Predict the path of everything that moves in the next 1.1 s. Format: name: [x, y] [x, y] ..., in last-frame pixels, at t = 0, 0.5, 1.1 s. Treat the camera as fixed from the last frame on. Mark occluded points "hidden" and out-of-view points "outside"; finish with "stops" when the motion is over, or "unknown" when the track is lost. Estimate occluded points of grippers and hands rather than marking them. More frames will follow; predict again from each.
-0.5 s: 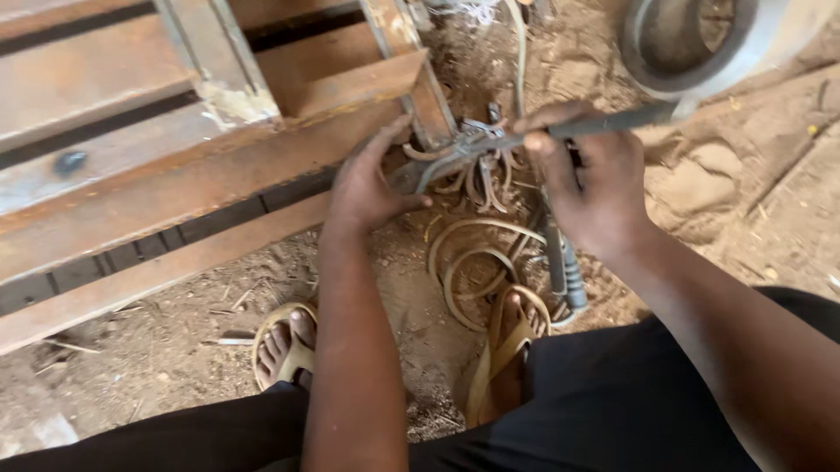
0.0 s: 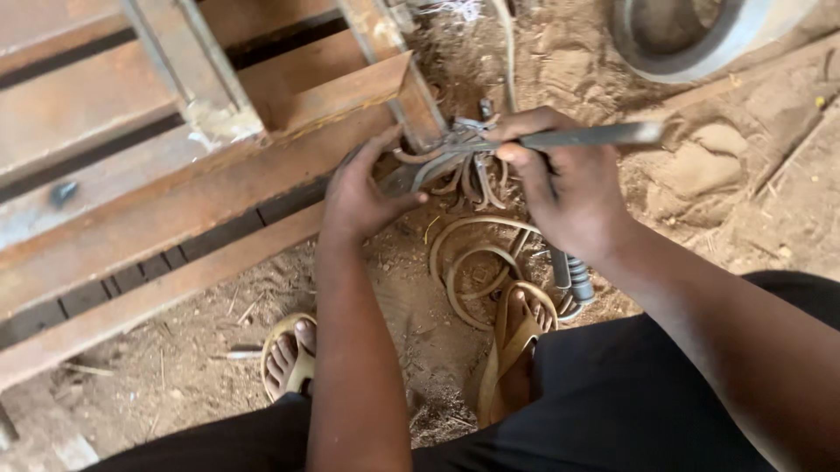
flat dark metal chisel bar: [571, 138] [570, 118] [572, 123]

